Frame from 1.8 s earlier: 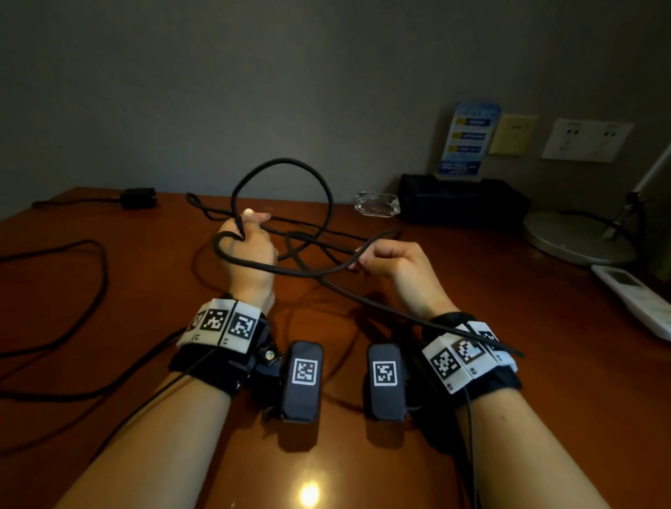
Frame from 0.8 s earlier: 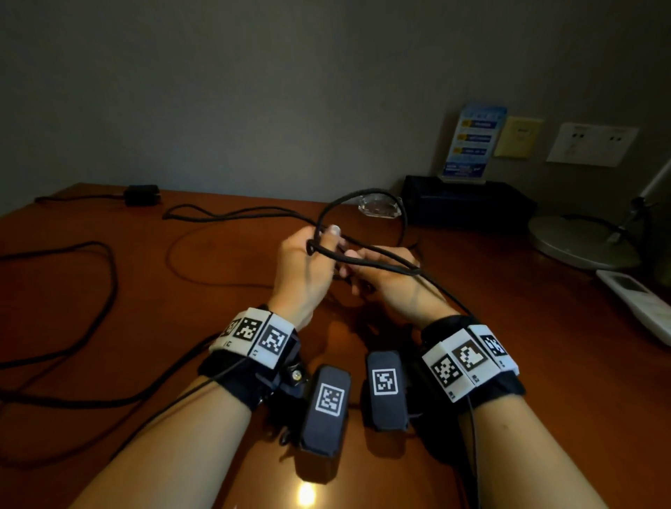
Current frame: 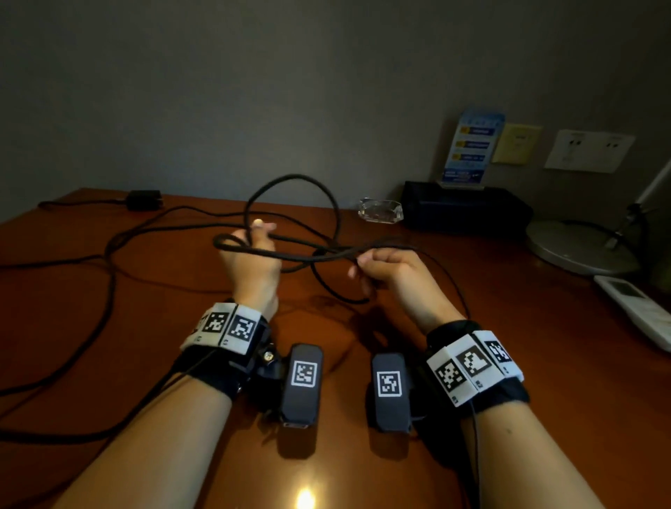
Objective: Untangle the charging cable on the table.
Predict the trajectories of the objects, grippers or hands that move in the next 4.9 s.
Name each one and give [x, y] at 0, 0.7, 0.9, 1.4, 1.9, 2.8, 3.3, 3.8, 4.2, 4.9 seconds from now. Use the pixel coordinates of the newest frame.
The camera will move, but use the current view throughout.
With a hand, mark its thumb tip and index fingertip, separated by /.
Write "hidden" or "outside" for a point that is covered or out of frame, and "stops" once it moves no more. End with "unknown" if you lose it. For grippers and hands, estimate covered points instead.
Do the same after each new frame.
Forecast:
black charging cable with plug adapter: [304, 244] [307, 237] [311, 235] [287, 236] [333, 237] [328, 245] [331, 249] [328, 251] [324, 243] [315, 242]
left hand: [256, 219]/[276, 224] [273, 212]/[291, 219] [282, 216]/[296, 227] [229, 215]/[251, 222] [346, 234]/[361, 244] [347, 243]/[351, 264] [352, 271]/[343, 283] [335, 242]/[337, 244] [337, 250]/[343, 263] [338, 264]/[326, 254]
right hand: [360, 261]/[356, 277] [351, 265]/[345, 282] [351, 262]/[343, 274] [356, 258]/[345, 275] [352, 244]/[346, 260] [386, 230]/[371, 246] [369, 245]/[363, 236] [328, 287]/[332, 301] [372, 241]/[362, 263] [354, 280]/[342, 268]

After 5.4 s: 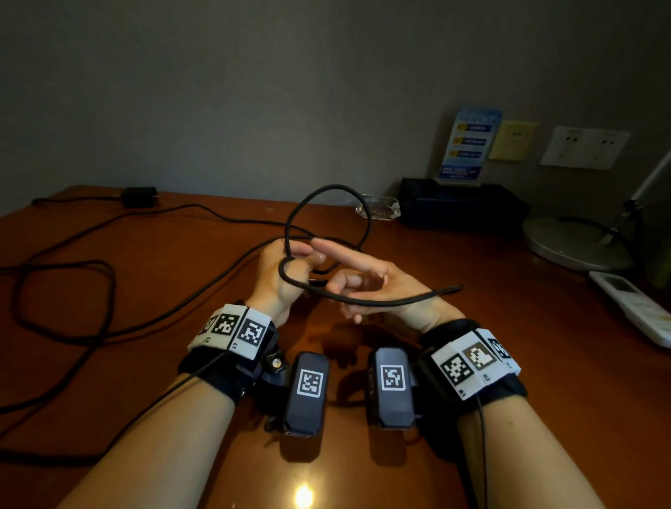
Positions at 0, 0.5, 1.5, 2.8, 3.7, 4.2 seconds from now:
black charging cable with plug adapter: [299, 237] [301, 239] [311, 240] [342, 262] [327, 244] [357, 256]
left hand: [320, 255]/[316, 253] [323, 266]/[320, 256] [314, 274]/[321, 277] [343, 257]/[342, 276] [325, 255]/[329, 254] [351, 269]/[359, 262]
right hand: [330, 302]/[314, 237] [329, 318]/[305, 264] [304, 293]/[299, 278] [401, 258]/[395, 254] [468, 262]/[519, 251] [423, 265]/[449, 212]

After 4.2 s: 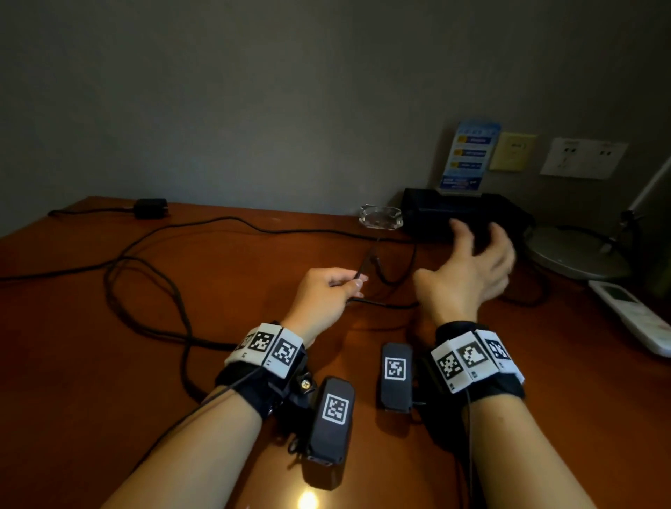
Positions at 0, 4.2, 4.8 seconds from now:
black charging cable with plug adapter: [362, 268] [229, 215] [230, 304]
left hand: [356, 280]/[363, 274] [225, 242]/[225, 226] [223, 250]/[212, 240]
right hand: [425, 277]/[450, 225] [302, 222]/[303, 221] [346, 231]/[344, 206]

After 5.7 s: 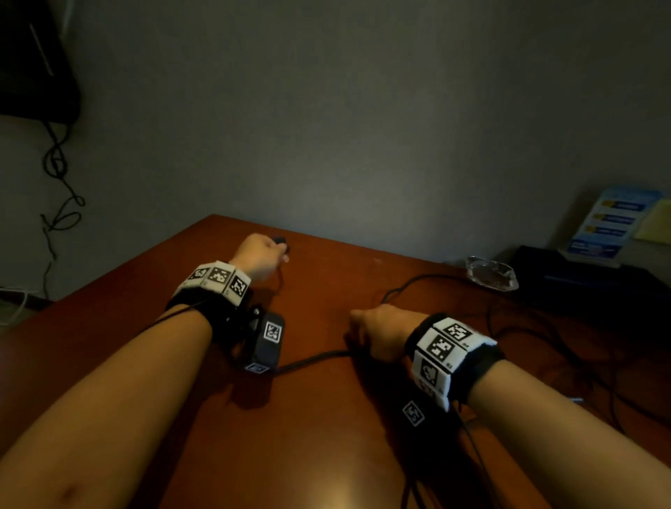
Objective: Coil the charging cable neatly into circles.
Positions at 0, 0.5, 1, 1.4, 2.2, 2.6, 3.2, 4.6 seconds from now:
black charging cable with plug adapter: [294, 362] [482, 280] [508, 291] [469, 297] [456, 295] [474, 298] [501, 357] [494, 367]
left hand: [283, 243]/[286, 261] [480, 276]/[479, 294] [531, 258]/[521, 297] [446, 249]/[466, 247] [447, 242]/[464, 249] [443, 280]/[464, 294] [518, 343]/[505, 363] [502, 346]/[490, 390]
right hand: [367, 343]/[352, 326] [480, 257]/[473, 268] [501, 300]/[493, 309] [480, 338]/[476, 347] [587, 318]/[565, 304] [527, 308]/[514, 304] [511, 332]/[528, 301] [500, 357]/[518, 320]

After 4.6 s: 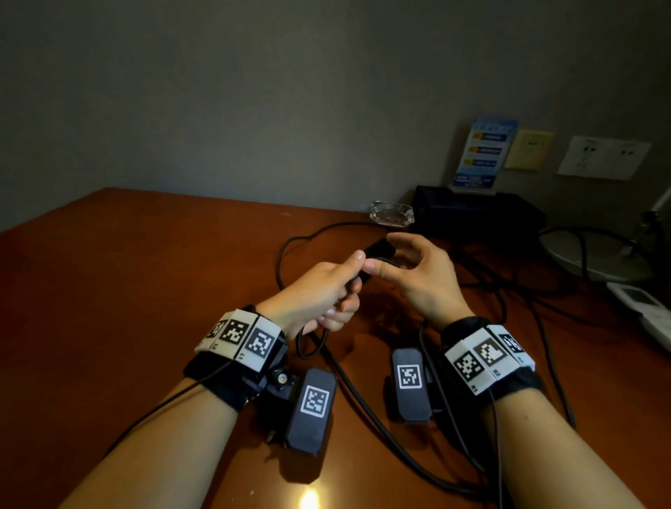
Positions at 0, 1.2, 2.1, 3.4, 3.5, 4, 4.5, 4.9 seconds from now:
black charging cable with plug adapter: [362, 271] [355, 253] [329, 232] [287, 268] [281, 272] [284, 273] [272, 270] [273, 267]
left hand: [363, 248]/[355, 288] [348, 255]/[355, 278] [322, 229]/[334, 244] [263, 227]/[276, 234] [254, 222]/[265, 231] [265, 223]/[278, 234] [237, 224]/[251, 229] [240, 219]/[254, 225]
right hand: [365, 260]/[387, 231] [443, 224]/[422, 238] [422, 232]/[404, 242] [334, 303]/[337, 309] [348, 281]/[349, 284] [374, 199]/[370, 210] [348, 263]/[340, 252] [386, 243]/[380, 231]

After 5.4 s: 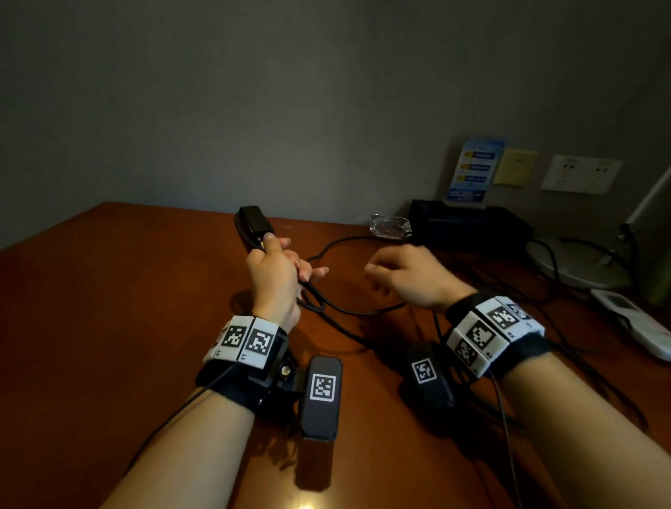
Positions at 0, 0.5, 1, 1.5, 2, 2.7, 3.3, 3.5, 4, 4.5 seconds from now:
black charging cable with plug adapter: [302, 281] [292, 284] [313, 283] [355, 288] [365, 280] [351, 274] [386, 290] [379, 280] [335, 254] [342, 262]
left hand: [270, 234]/[289, 240] [252, 240]/[269, 245] [304, 241]/[314, 255] [361, 242]/[363, 276] [397, 291]/[399, 302] [358, 268]/[362, 290] [392, 283]/[378, 318] [382, 269]/[373, 307] [333, 234]/[342, 267] [368, 253]/[359, 260]
right hand: [367, 266]/[365, 275] [381, 315]/[371, 321] [369, 327]/[365, 333] [361, 307]/[379, 289] [373, 285]/[397, 280] [413, 256]/[408, 252] [418, 250]/[416, 252] [421, 252]/[412, 252] [382, 279]/[365, 255] [369, 295]/[349, 288]

